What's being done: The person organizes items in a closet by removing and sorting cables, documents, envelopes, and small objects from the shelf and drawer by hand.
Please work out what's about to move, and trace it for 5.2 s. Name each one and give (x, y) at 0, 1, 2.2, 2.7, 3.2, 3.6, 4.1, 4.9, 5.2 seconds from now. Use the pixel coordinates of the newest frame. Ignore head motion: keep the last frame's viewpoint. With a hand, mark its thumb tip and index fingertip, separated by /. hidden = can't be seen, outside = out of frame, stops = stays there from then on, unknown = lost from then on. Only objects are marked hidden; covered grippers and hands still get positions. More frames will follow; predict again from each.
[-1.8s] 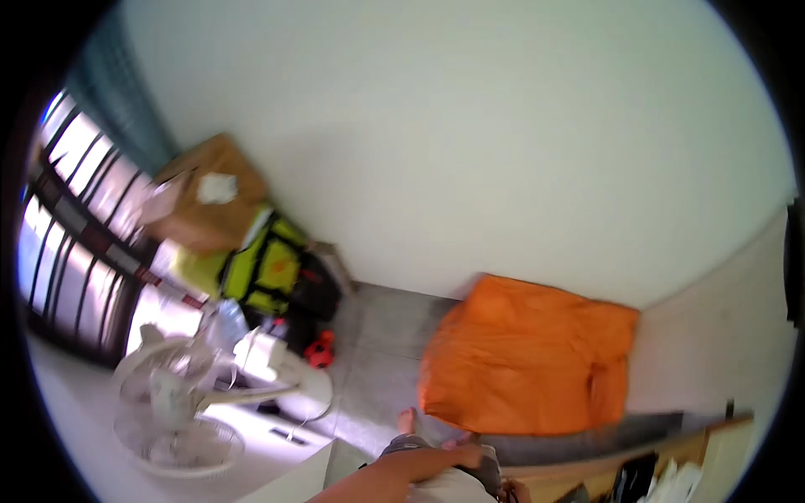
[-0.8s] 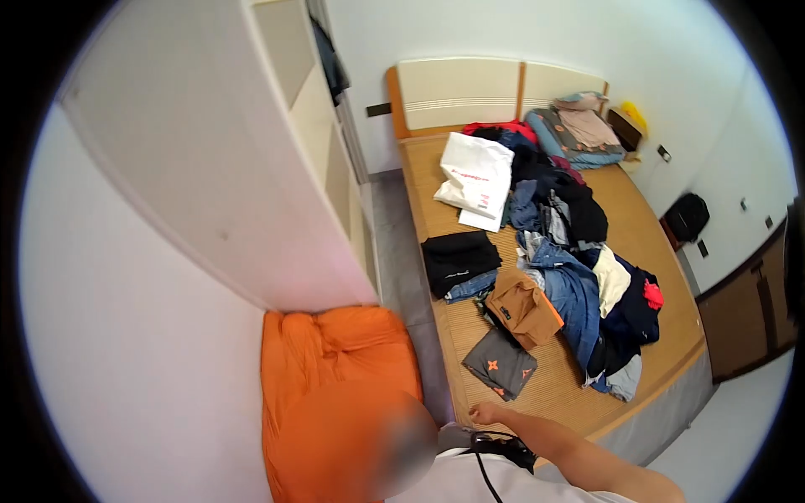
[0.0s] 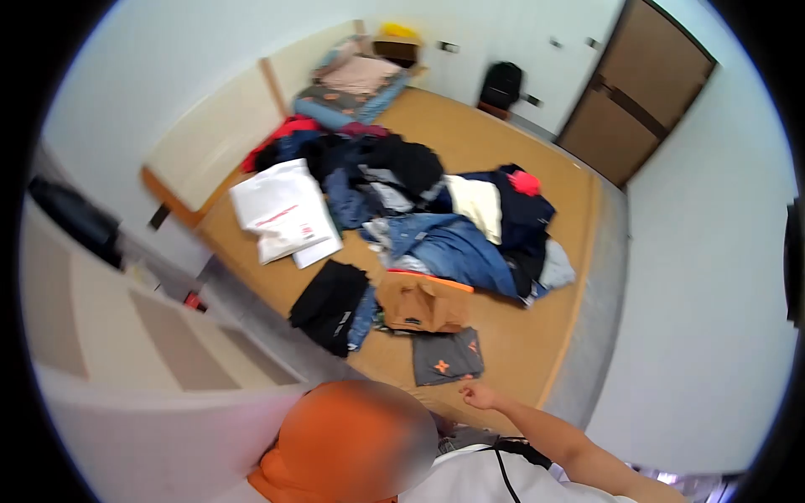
left hand: (376, 450)/(375, 455) (350, 431)/(345, 433) unknown
right hand: (463, 397)/(458, 391) (490, 388)/(487, 382) unknown

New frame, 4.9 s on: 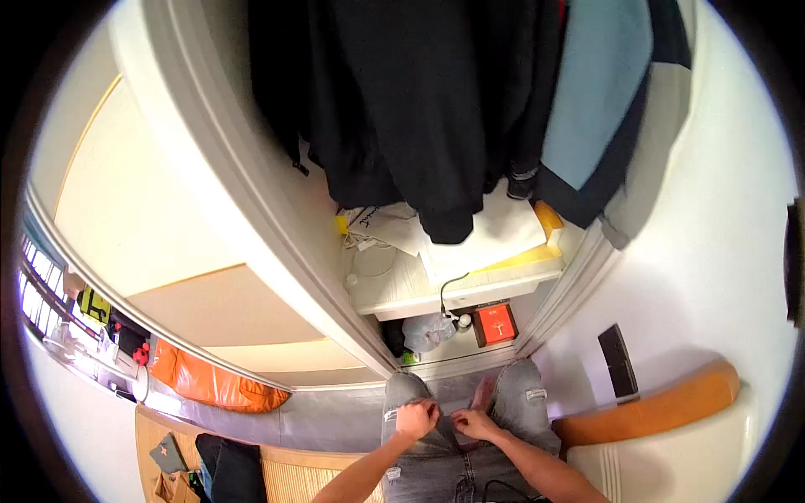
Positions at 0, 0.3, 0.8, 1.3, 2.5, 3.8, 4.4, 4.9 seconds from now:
white paper shopping bag with blue logo: (459, 233) (459, 233) (459, 233) (459, 233) (476, 238) (475, 266) (467, 346) (371, 439)
white charger with tangled cables: (361, 236) (361, 236) (361, 236) (361, 236) (361, 236) (371, 255) stops
left hand: (435, 407)/(433, 404) (445, 403)/(444, 393) (429, 303)/(420, 286) (398, 222)/(405, 222) (393, 216)/(393, 217) (395, 272)/(385, 263) (395, 317)/(394, 317) (327, 443)/(329, 435)
right hand: (456, 423)/(452, 414) (462, 433)/(457, 423) (476, 407)/(472, 398) (472, 405)/(467, 398) (469, 285)/(482, 251) (521, 273)/(519, 258) (512, 363)/(509, 345) (448, 391)/(437, 380)

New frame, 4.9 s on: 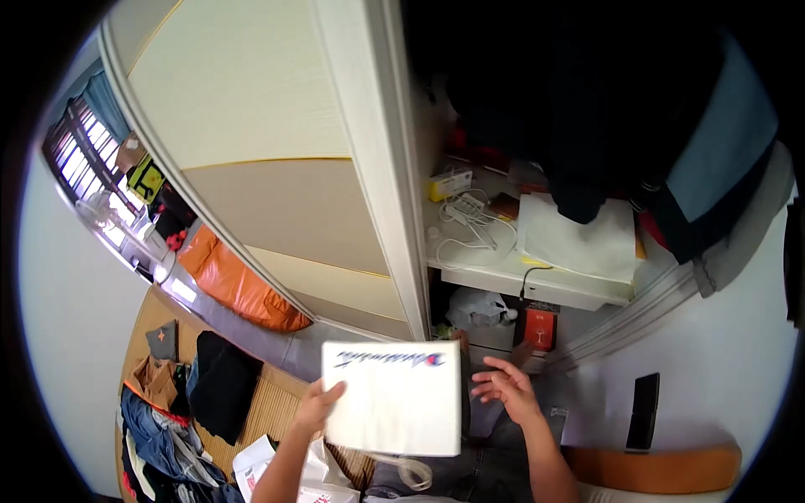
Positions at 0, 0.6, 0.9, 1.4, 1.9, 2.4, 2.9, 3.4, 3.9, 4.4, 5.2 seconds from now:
white paper shopping bag with blue logo: (391, 397) (276, 436) (262, 427) stops
white charger with tangled cables: (467, 209) (460, 210) (463, 210) (517, 196) (540, 205) (537, 309) (535, 322) (565, 343) (476, 427) (422, 466) (328, 387)
thin white cable with round end: (445, 234) (445, 234) (445, 234) (445, 234) (445, 234) (463, 213) (512, 214) (528, 271) hidden hidden hidden
left hand: (343, 385)/(348, 377) (228, 443)/(223, 438) (302, 416)/(298, 403) (410, 402)/(413, 389) (464, 330)/(466, 307) (450, 218)/(444, 212) (501, 213)/(504, 207) (530, 315)/(539, 319) (477, 446)/(478, 400) (419, 468)/(428, 454) (346, 406)/(349, 386)
right hand: (494, 376)/(486, 361) (465, 244)/(475, 200) (453, 230)/(460, 201) (537, 176)/(543, 176) (561, 209)/(550, 207) (544, 326)/(542, 316) (532, 345)/(540, 322) (563, 368)/(572, 334) (470, 455)/(482, 395) (441, 495)/(447, 422) (480, 308)/(483, 309)

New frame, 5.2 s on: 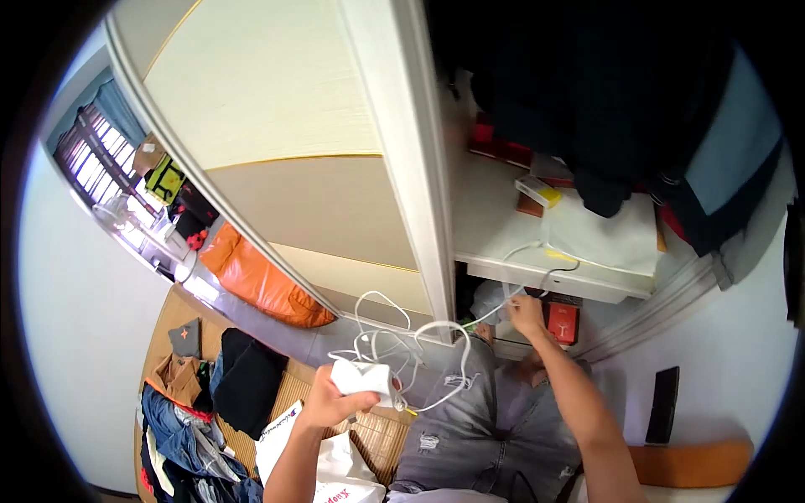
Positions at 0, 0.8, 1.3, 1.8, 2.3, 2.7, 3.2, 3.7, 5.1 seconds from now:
white charger with tangled cables: (362, 380) (402, 353) (406, 351) (360, 391) (200, 402) (220, 446) (237, 442) (243, 431) (243, 431)
white paper sheets: (600, 235) (600, 235) (600, 235) (600, 235) (600, 235) (600, 235) (600, 235) (599, 235) (442, 359)
left hand: (378, 398)/(380, 380) (406, 379)/(393, 355) (391, 351)/(399, 356) (376, 405)/(383, 382) (194, 403)/(210, 397) (200, 440)/(210, 440) (233, 444)/(243, 446) (272, 376)/(250, 365) (423, 386)/(418, 372)
right hand: (506, 302)/(508, 302) (398, 352)/(394, 347) (403, 355)/(406, 345) (375, 411)/(373, 371) (405, 419)/(401, 394) (381, 453)/(355, 427) outside (622, 257)/(613, 235) (609, 313)/(616, 301)

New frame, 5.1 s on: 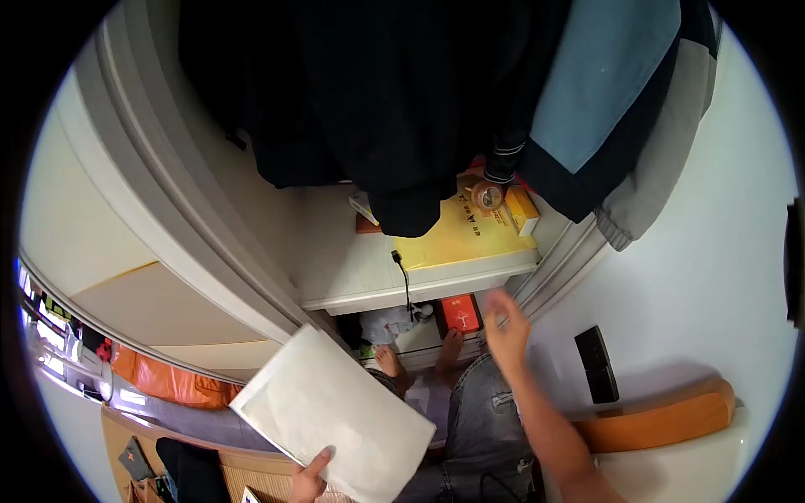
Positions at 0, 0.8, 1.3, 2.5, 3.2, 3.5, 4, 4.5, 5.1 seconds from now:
white paper sheets: (335, 415) (378, 429) (376, 430) (378, 433) (374, 439) (375, 446) (369, 458) (368, 447) (376, 446)
small white and yellow box: (362, 207) (362, 207) (362, 207) (506, 202) (478, 226) (397, 399) (351, 464) (222, 486) (233, 498)
small orange-yellow box: (522, 210) (522, 210) (522, 210) (522, 210) (497, 210) (421, 294) (291, 424) (231, 478) (237, 489)
peach-colored figurine with round ears: (488, 195) (367, 229) (300, 251) stops
left hand: (325, 451)/(318, 436) (361, 456)/(362, 454) (355, 454)/(365, 452) (362, 454)/(362, 452) (357, 459)/(355, 449) (360, 463)/(351, 445) (345, 463)/(336, 448) (213, 489)/(219, 480) (219, 502)/outside
right hand: (490, 310)/(493, 295) (449, 210)/(464, 179) (298, 268)/(313, 235) (507, 216)/(520, 189) (475, 233)/(491, 218) (390, 408)/(392, 387) (345, 477)/(350, 450) (359, 482)/(351, 470) (403, 450)/(410, 426)

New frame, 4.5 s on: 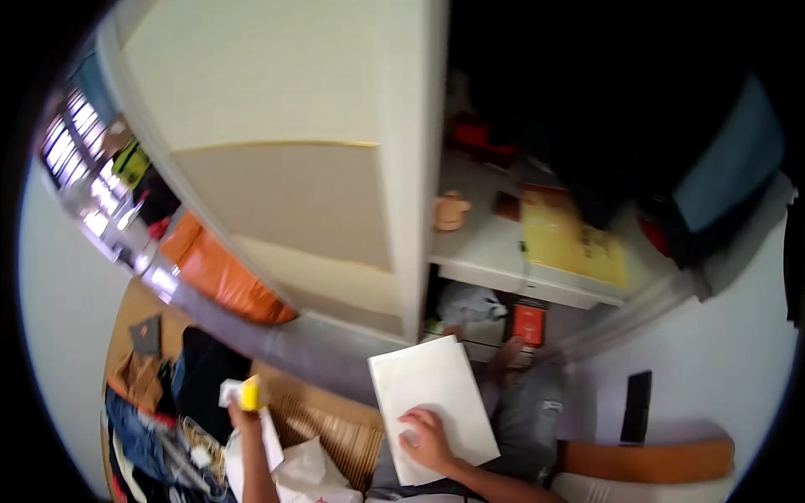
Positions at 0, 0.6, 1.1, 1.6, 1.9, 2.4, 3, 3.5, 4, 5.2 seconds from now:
white paper sheets: (433, 405) (435, 407) (457, 380) (450, 389) (452, 400) (453, 399) (451, 396) (371, 359) (396, 399) (441, 357)
small white and yellow box: (239, 394) (241, 408) stops
yellow document envelope: (572, 241) (572, 241) (572, 241) (572, 241) (572, 241) (573, 236) (580, 252) (613, 342) (507, 392) (491, 401)
left hand: (229, 393)/(238, 387) (225, 407)/(226, 425) (423, 398)/(426, 394) (415, 397)/(414, 390) (422, 399)/(418, 394) (422, 398)/(421, 394) (420, 398)/(421, 395) (337, 375)/(344, 355) (435, 403)/(427, 384) (402, 398)/(418, 378)
right hand: (404, 436)/(404, 421) (460, 418)/(470, 401) (494, 413)/(495, 396) (490, 392)/(490, 389) (565, 277)/(572, 261) (576, 257)/(575, 245) (616, 304)/(613, 276) (632, 388)/(629, 385) (525, 440)/(522, 417) (534, 447)/(534, 438)

